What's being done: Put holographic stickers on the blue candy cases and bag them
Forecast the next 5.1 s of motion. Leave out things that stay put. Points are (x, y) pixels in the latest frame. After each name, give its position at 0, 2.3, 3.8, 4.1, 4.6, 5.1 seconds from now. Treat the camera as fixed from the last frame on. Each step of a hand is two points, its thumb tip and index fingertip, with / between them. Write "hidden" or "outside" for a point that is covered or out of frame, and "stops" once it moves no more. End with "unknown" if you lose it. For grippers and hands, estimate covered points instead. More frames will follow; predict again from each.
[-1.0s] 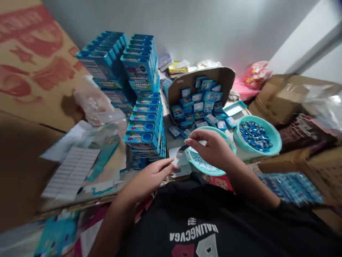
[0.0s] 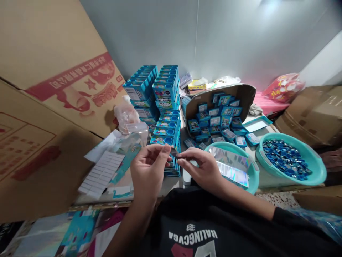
holographic sticker sheet: (230, 167) (228, 136) (233, 175) (231, 175) (227, 182) (225, 183)
left hand: (169, 145)/(165, 148) (187, 157)/(175, 137) (191, 151)/(202, 142) (188, 156)/(200, 155) (193, 163)/(201, 160) (189, 162)/(199, 159)
right hand: (179, 161)/(178, 159) (250, 132)/(247, 130) (215, 157)/(204, 155) (214, 158)/(204, 157) (208, 166)/(198, 164) (209, 167)/(202, 169)

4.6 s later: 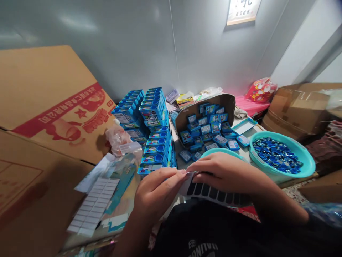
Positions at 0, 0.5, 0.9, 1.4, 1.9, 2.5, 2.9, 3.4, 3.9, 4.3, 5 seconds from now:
holographic sticker sheet: (213, 191) (212, 192) (211, 188) (210, 188) (213, 190) (214, 190) (213, 190) (223, 180) (231, 172) stops
small holographic sticker: hidden hidden hidden hidden hidden hidden hidden (150, 159) (158, 159) stops
left hand: (180, 177)/(186, 173) (178, 177)/(184, 173) (178, 175)/(183, 173) (179, 182)/(187, 179) (187, 186)/(189, 180) (180, 181)/(191, 178) (181, 182)/(189, 180) (147, 155)/(144, 154) (154, 154)/(151, 153) stops
right hand: (194, 178)/(186, 178) (194, 178)/(190, 182) (194, 172)/(195, 177) (194, 173)/(199, 179) (199, 173)/(197, 175) (200, 172)/(197, 173) (199, 171)/(197, 171) unknown

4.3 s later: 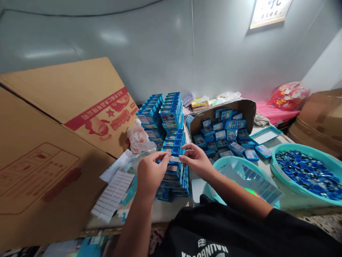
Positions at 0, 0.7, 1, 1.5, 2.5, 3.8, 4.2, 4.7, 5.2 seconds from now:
holographic sticker sheet: (250, 182) (250, 182) (250, 182) (250, 182) (242, 160) (248, 183) (244, 183) (235, 181) (235, 176)
left hand: (169, 153)/(169, 154) (169, 153)/(168, 153) (169, 154)/(168, 153) (170, 153)/(168, 148) (196, 171)/(189, 159) (211, 173)/(220, 160) (211, 168)/(219, 167) (204, 170)/(213, 168) (206, 180)/(210, 184)
right hand: (178, 157)/(181, 150) (178, 157)/(181, 155) (177, 157)/(181, 154) (178, 157)/(184, 161) (251, 159)/(244, 157) (231, 167)/(225, 170) (222, 170)/(219, 171) (222, 166)/(218, 169) (231, 162)/(228, 166)

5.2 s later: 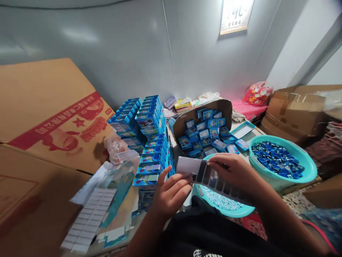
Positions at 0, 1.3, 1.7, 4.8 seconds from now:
holographic sticker sheet: (213, 178) (232, 174) (232, 174) hidden
left hand: (188, 185)/(192, 189) (152, 152)/(147, 151) (153, 154)/(151, 154) (87, 206)/(91, 200)
right hand: (210, 163)/(209, 167) (156, 154)/(157, 153) (157, 154)/(163, 152) (75, 243)/(50, 246)

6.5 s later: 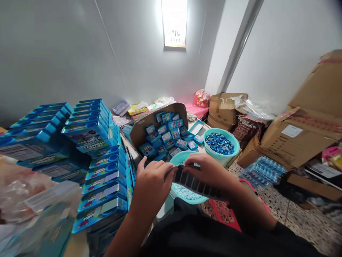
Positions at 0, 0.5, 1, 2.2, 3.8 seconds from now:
holographic sticker sheet: (199, 185) (197, 181) (198, 181) (136, 176) (142, 183)
small holographic sticker: hidden hidden hidden (109, 161) (110, 171)
left hand: (174, 169)/(175, 171) (174, 166)/(181, 160) (175, 174)/(180, 169) (103, 155)/(99, 158) (109, 169)/(98, 174)
right hand: (185, 170)/(186, 173) (186, 173)/(190, 179) (188, 168)/(188, 174) (121, 160)/(123, 166) (119, 167)/(134, 168)

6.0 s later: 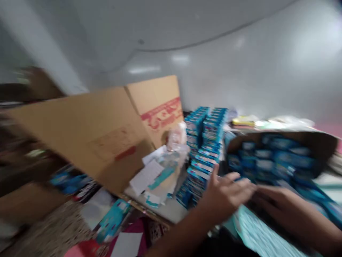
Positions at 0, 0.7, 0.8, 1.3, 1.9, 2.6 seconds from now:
holographic sticker sheet: hidden (282, 226) (283, 229) (280, 241) (285, 241) (280, 237)
left hand: (245, 195)/(253, 189) (242, 194)/(253, 188) (241, 196)/(253, 191) (243, 208)/(253, 205) (244, 206)/(253, 203) (247, 209)/(255, 197)
right hand: (250, 194)/(241, 202) (263, 206)/(266, 212) (264, 208)/(264, 212) (262, 217)/(257, 210) (264, 216)/(258, 209) (265, 216)/(258, 211)

